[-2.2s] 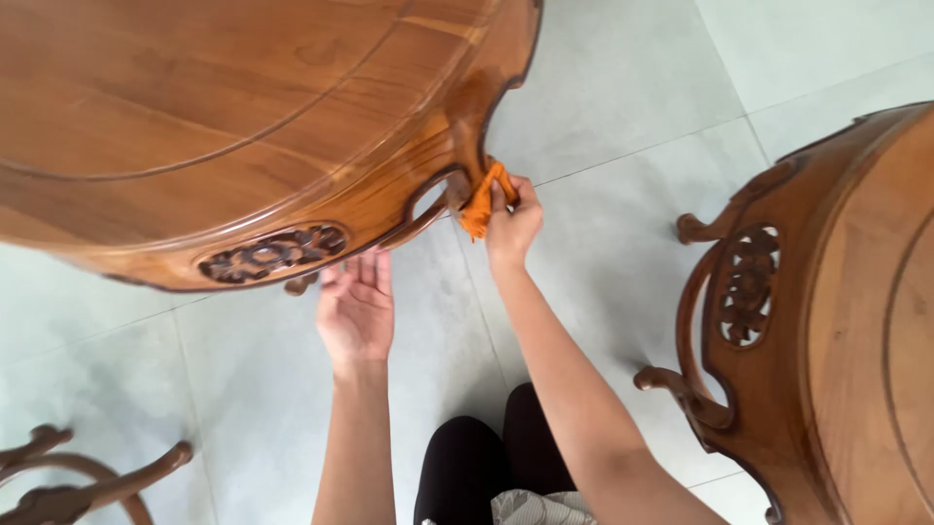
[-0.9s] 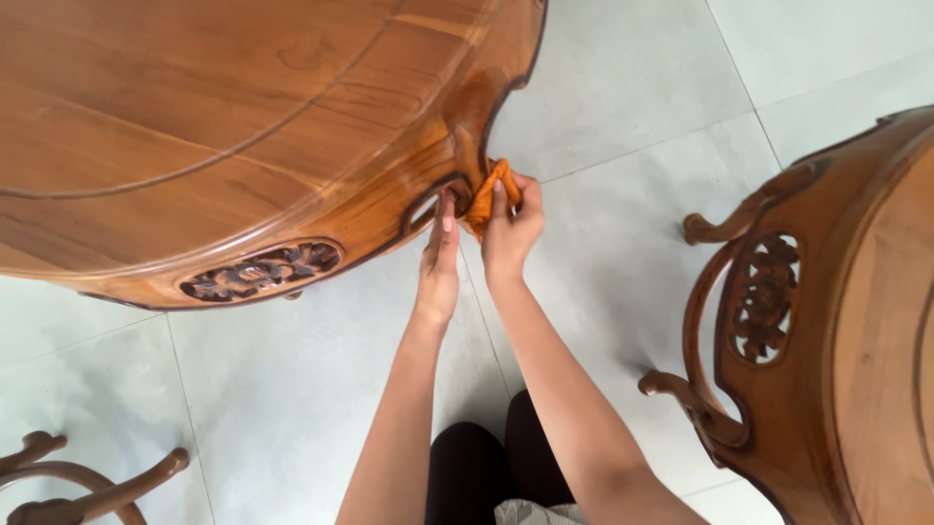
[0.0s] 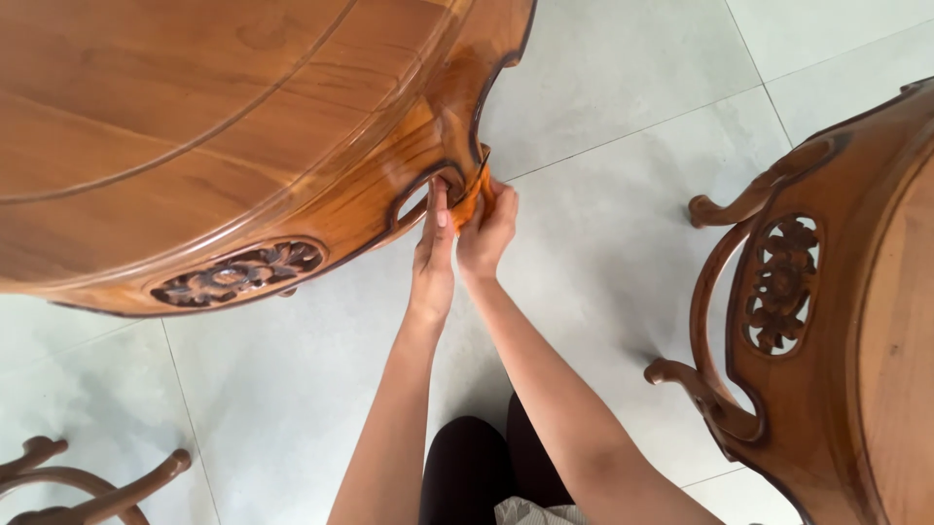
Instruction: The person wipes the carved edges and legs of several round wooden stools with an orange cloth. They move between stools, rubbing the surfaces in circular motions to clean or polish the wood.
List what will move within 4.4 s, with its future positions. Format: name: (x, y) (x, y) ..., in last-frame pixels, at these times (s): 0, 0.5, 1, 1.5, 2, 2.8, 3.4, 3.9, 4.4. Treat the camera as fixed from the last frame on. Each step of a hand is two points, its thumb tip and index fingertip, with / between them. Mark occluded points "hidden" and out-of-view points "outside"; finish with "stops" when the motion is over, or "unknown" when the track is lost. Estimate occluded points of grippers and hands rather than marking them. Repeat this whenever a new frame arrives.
orange cloth: (474, 198) (467, 201) (463, 213) (472, 228) (469, 236) (475, 249) (531, 245) (320, 363) (117, 462)
left hand: (439, 213)/(437, 178) (446, 208)/(438, 178) (456, 214)/(446, 187) (467, 226)/(453, 201) (466, 240)/(463, 226) (455, 249)/(461, 237) (402, 305)/(428, 265) (269, 389)/(321, 331) (87, 515)/(148, 441)
right hand: (484, 197)/(483, 183) (470, 204)/(470, 195) (476, 207)/(474, 197) (481, 225)/(481, 213) (470, 236)/(468, 226) (477, 231)/(477, 226) (548, 227)/(557, 213) (319, 369)/(306, 345) (124, 475)/(47, 493)

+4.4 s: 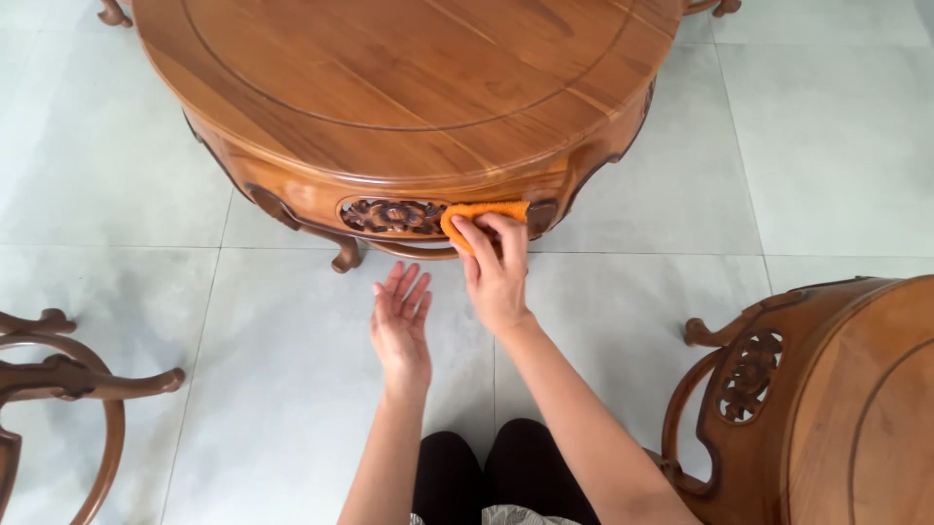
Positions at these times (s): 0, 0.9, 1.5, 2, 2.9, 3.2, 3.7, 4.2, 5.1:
orange cloth: (479, 222) (484, 232) (583, 191) (605, 171) (669, 284) outside hidden hidden outside
left hand: (374, 287)/(401, 265) (334, 312)/(355, 288) (452, 174)/(459, 153) (444, 172)/(447, 140) (480, 316)/(490, 250) outside/(354, 331) unknown
right hand: (458, 240)/(455, 219) (454, 260)/(460, 248) (589, 209)/(580, 171) (615, 185)/(600, 132) (703, 293)/(687, 231) outside unknown

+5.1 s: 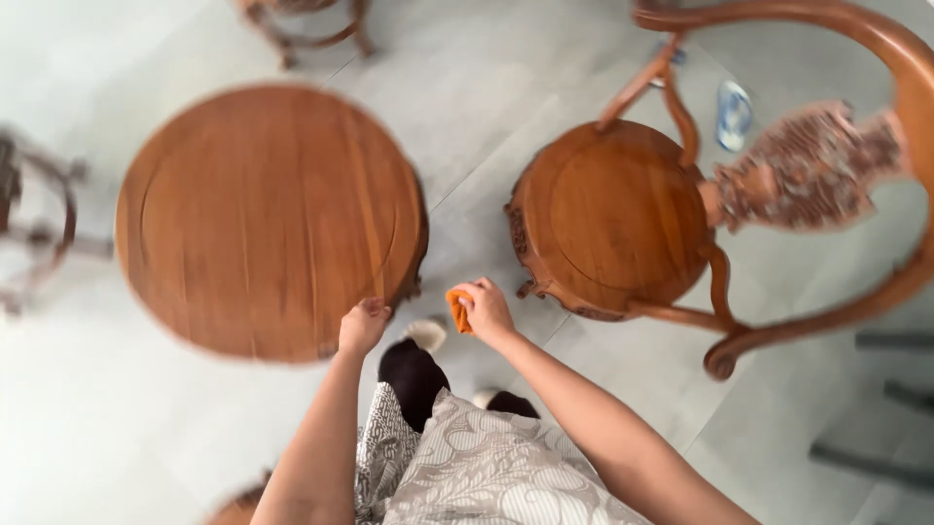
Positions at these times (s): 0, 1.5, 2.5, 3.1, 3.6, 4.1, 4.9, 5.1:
orange cloth: (458, 309) (387, 230) (459, 267) (470, 274) (368, 268) (358, 249) stops
left hand: (388, 308)/(379, 300) (298, 265)/(299, 253) (400, 311)/(393, 303) (392, 314)/(387, 305) (341, 274)/(351, 257) (338, 265)/(359, 242) stops
right hand: (461, 299)/(454, 289) (397, 216)/(390, 209) (462, 248)/(454, 240) (466, 273)/(467, 259) (375, 273)/(364, 272) (359, 262)/(339, 258) (354, 258)/(331, 253) (356, 266)/(339, 260)

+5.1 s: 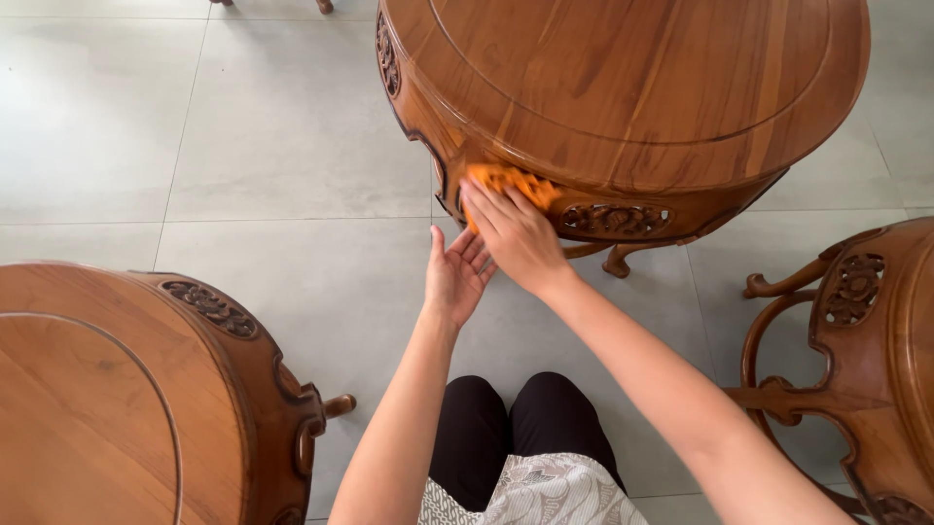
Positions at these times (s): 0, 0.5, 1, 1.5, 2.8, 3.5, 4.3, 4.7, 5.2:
orange cloth: (508, 191) (582, 237) (586, 233) (594, 227) (569, 233) (539, 244) (575, 238) (588, 239) (585, 237)
left hand: (432, 226)/(483, 221) (448, 226)/(489, 220) (456, 231)/(502, 225) (463, 234)/(504, 224) (461, 234)/(501, 228) (448, 235)/(502, 234) (457, 238)/(508, 233) (456, 239)/(504, 234) (445, 242)/(489, 231)
right hand: (483, 224)/(467, 191) (561, 264)/(540, 237) (576, 254)/(552, 232) (600, 237)/(591, 208) (580, 243)/(575, 218) (540, 259)/(523, 242) (584, 251)/(578, 224) (599, 251)/(594, 231) (602, 247)/(599, 239)

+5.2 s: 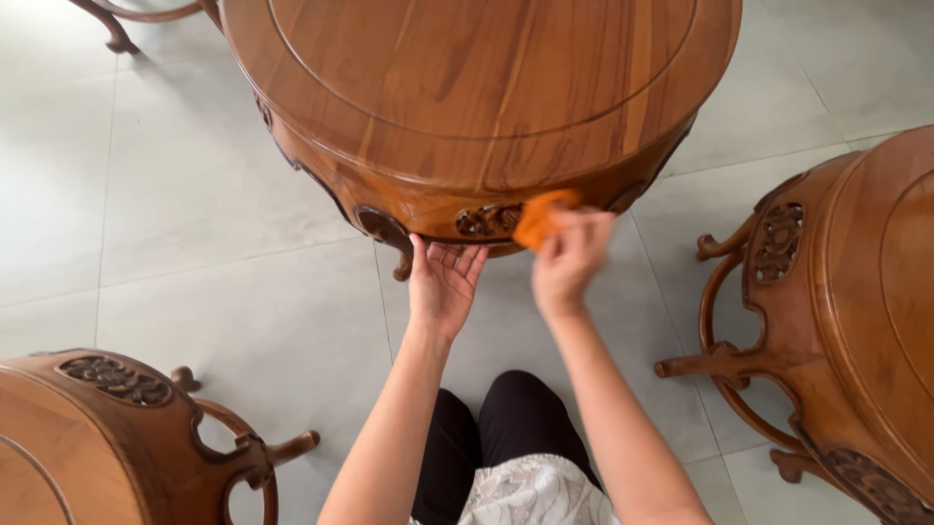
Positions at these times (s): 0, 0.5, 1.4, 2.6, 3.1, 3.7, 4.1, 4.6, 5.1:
orange cloth: (544, 217) (466, 218) (541, 235) (634, 193) (635, 185) (608, 206) stops
left hand: (410, 234)/(456, 222) (416, 239)/(461, 227) (411, 239)/(456, 228) (409, 244)/(444, 229) (409, 245)/(441, 227) stops
right hand: (563, 227)/(558, 218) (473, 229)/(458, 211) (554, 243)/(543, 224) (643, 188)/(662, 171) (638, 183)/(665, 158) (587, 221)/(614, 190) (587, 220)/(614, 188) (595, 223)/(607, 189) (608, 217)/(614, 202)

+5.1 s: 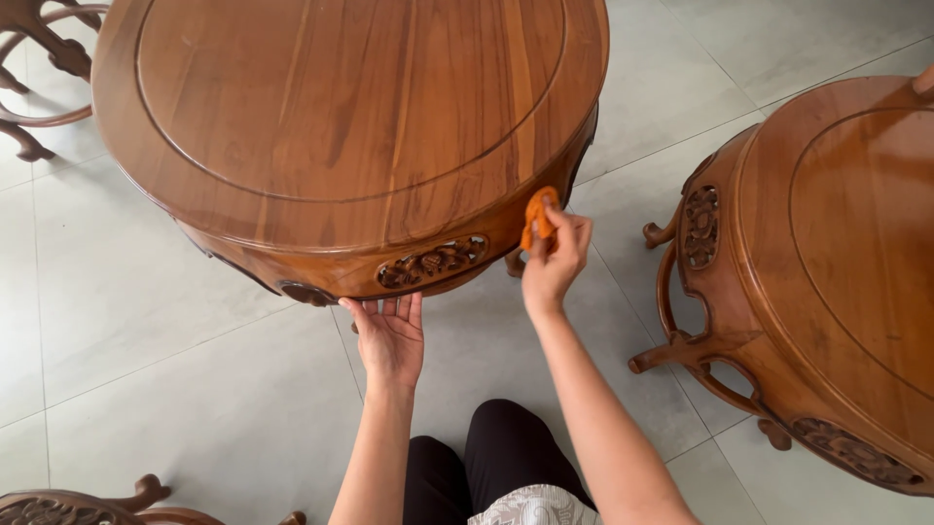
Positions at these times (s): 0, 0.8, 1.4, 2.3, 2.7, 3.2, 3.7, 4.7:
orange cloth: (539, 217) (509, 225) (473, 236) (419, 266) (387, 276) (380, 266) (362, 265) (455, 249)
left hand: (340, 300)/(374, 271) (340, 293)/(377, 263) (336, 284)/(375, 258) (309, 302)/(349, 271) (312, 301)/(355, 271) (308, 304)/(356, 274) (312, 304)/(362, 275) (340, 298)/(383, 271)
right hand: (541, 225)/(543, 209) (506, 230)/(513, 230) (481, 250)/(465, 232) (427, 278)/(402, 268) (389, 290)/(360, 282) (381, 275)/(352, 266) (368, 275)/(342, 262) (466, 265)/(452, 239)

